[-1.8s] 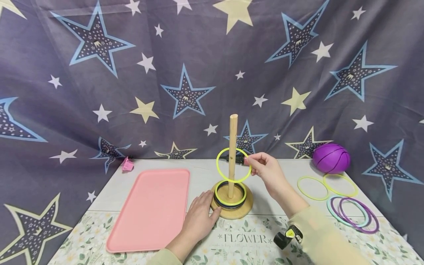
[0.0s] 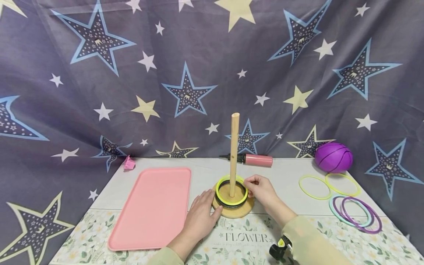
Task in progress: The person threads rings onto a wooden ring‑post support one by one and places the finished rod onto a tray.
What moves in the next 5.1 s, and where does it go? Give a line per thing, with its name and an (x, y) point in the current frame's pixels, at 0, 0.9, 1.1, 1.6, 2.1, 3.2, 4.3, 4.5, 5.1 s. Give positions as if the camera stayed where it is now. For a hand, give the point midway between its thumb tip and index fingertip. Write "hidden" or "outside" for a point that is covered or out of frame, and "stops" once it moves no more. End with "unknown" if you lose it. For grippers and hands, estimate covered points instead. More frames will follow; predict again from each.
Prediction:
right hand: (240, 183) (239, 184) (240, 184) (250, 179) (272, 176) (318, 178) (321, 180) (320, 181) (316, 186)

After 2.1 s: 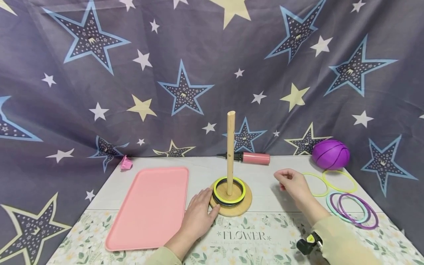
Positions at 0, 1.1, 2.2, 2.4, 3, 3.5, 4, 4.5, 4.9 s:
pale yellow-green plastic ring: (312, 185) (312, 185) (312, 185) (312, 185) (306, 188) (309, 194) (306, 190) (301, 176) (294, 163)
right hand: (270, 174) (315, 176) (319, 178) (318, 178) (313, 184) (313, 187) (313, 182) (308, 169) (302, 159)

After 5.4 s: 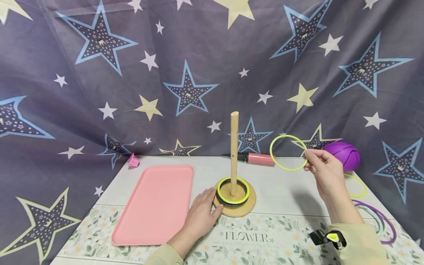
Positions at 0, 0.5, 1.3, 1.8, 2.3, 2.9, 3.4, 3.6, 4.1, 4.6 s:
pale yellow-green plastic ring: (289, 152) (274, 143) (256, 128) (245, 126) (241, 130) (241, 139) (241, 150) (240, 154) (238, 161) (238, 169)
right hand: (299, 151) (286, 141) (270, 127) (259, 125) (255, 128) (253, 138) (252, 147) (251, 151) (248, 157) (246, 164)

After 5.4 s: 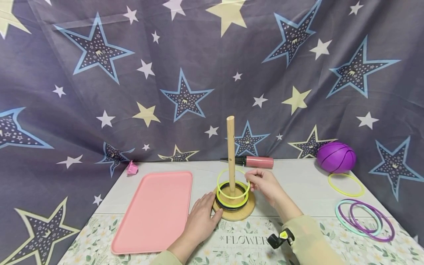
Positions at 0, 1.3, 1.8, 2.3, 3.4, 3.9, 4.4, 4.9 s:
pale yellow-green plastic ring: (234, 183) (232, 194) stops
right hand: (241, 175) (239, 184) (239, 184) (241, 181) (283, 171) (305, 170) (331, 172) (351, 178)

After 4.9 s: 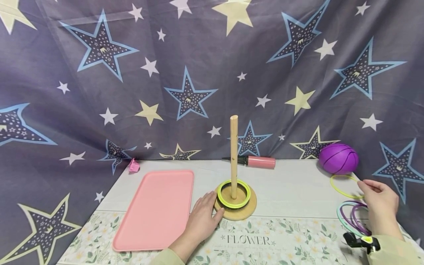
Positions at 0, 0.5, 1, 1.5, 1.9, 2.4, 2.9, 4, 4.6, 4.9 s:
bright yellow plastic ring: (348, 186) (348, 186) (349, 186) (344, 190) (335, 194) (333, 198) (327, 195) (306, 169) (293, 155) (283, 146)
right hand: (354, 180) (359, 186) (360, 191) (356, 193) (348, 195) (344, 197) (335, 190) (311, 162) (300, 148) (290, 140)

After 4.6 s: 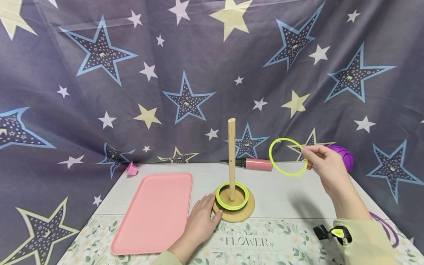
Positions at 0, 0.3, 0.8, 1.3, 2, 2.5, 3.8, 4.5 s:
bright yellow plastic ring: (289, 157) (280, 148) (265, 138) (249, 130) (237, 139) (235, 149) (235, 170) (235, 181)
right hand: (296, 150) (286, 142) (272, 130) (258, 124) (247, 131) (245, 143) (241, 164) (242, 173)

